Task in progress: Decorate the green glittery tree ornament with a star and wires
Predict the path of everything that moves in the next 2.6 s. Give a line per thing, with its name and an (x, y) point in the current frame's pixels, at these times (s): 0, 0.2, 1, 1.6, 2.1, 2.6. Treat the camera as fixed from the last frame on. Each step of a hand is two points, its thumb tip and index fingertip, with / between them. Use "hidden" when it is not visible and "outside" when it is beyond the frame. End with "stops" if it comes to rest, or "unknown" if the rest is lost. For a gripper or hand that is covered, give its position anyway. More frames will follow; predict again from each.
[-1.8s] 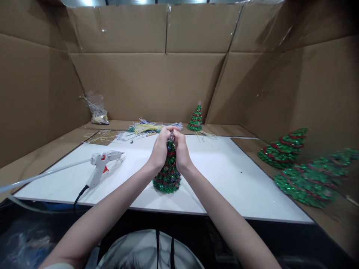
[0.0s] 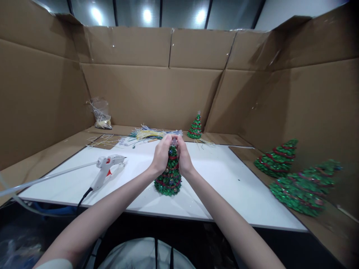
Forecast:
left hand: (169, 135)/(181, 137) (167, 137)/(179, 137) (170, 141)/(178, 140) (170, 141)/(177, 141) (167, 141)/(174, 139) (169, 122)/(167, 123)

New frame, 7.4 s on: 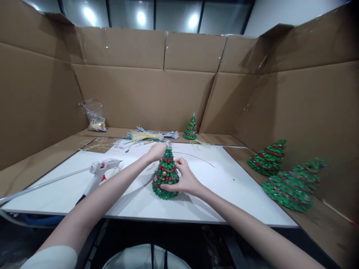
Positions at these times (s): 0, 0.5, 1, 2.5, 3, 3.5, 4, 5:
green glittery tree ornament: (166, 176) (187, 166) (183, 170) (183, 175) stops
thin green and white wire strand: hidden (140, 148) (123, 130) (134, 141) (134, 142) (135, 144) (133, 145) (163, 167)
left hand: (172, 151)/(171, 147) (147, 111)/(154, 121) (108, 104)/(136, 124) (131, 126)/(143, 138) (132, 128)/(142, 140) (132, 129)/(143, 140) (129, 131)/(139, 144) (136, 176)/(135, 171)
right hand: (162, 188)/(167, 171) (193, 180)/(193, 163) (193, 180)/(188, 163) (191, 191)/(188, 166) (189, 191)/(187, 164) (188, 195)/(187, 166) (183, 198)/(171, 165) (196, 168)/(202, 179)

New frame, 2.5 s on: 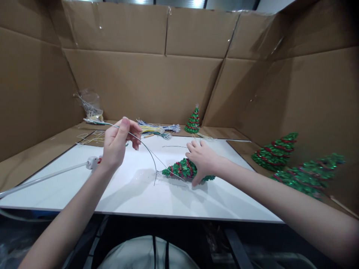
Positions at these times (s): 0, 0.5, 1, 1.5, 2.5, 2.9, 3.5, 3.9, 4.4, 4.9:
thin green and white wire strand: (132, 134) (132, 136) (133, 138) (131, 139) (165, 162) (167, 168) (162, 176) (158, 181) (162, 171) (155, 173)
left hand: (128, 117)/(142, 131) (129, 119)/(142, 133) (129, 121)/(142, 133) (125, 123)/(138, 137) (135, 172)/(134, 167) (134, 172)/(132, 172) (130, 178)/(129, 180) (148, 184)/(149, 173) (155, 170)/(158, 173) (167, 170)/(171, 172)
right hand: (194, 187)/(191, 160) (191, 186)/(189, 158) (190, 190)/(189, 161) (186, 195)/(173, 160) (202, 164)/(207, 176) (205, 168)/(209, 179) (200, 182)/(203, 185) (186, 182)/(190, 187) (191, 177)/(195, 182) (186, 176)/(189, 180)

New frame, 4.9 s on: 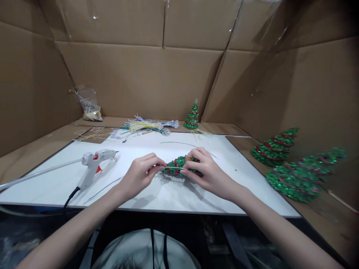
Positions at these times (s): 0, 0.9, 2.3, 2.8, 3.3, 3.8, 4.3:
green glittery tree ornament: (180, 166) (180, 166) (186, 163) stops
thin green and white wire strand: (151, 169) (131, 177) (121, 173) (120, 172) (122, 172) (123, 171) (116, 176)
left hand: (163, 167)/(167, 168) (168, 171)/(172, 169) (158, 166)/(160, 169) (157, 163)/(158, 165) (159, 160)/(164, 158) (156, 161)/(164, 159) (159, 162)/(165, 161)
right hand: (182, 172)/(185, 176) (177, 171)/(178, 175) (186, 149)/(185, 153) (185, 144)/(183, 150) (188, 141)/(184, 146) stops

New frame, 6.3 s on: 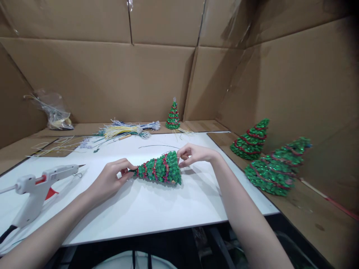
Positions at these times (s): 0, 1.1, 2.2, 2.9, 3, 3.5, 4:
left hand: (133, 172)/(137, 171) (132, 172)/(137, 171) (128, 175)/(132, 169) (117, 175)/(121, 177) (120, 174)/(123, 176) (120, 182)/(121, 178) (121, 178)/(124, 177)
right hand: (180, 167)/(179, 165) (177, 160)/(180, 161) unknown

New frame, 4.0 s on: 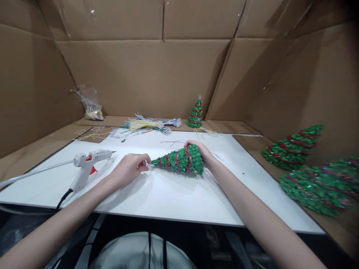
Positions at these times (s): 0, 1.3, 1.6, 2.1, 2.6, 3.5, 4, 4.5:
thin green and white wire strand: (150, 165) (147, 164) (145, 164) (151, 165) (158, 164) (152, 166) (158, 167) (146, 170)
left hand: (147, 167)/(149, 166) (144, 163)/(146, 164) (142, 163)/(140, 167) (149, 163)/(147, 167) (156, 163)/(155, 165) (149, 165)/(148, 167) (156, 166)/(156, 167) (142, 173)/(139, 174)

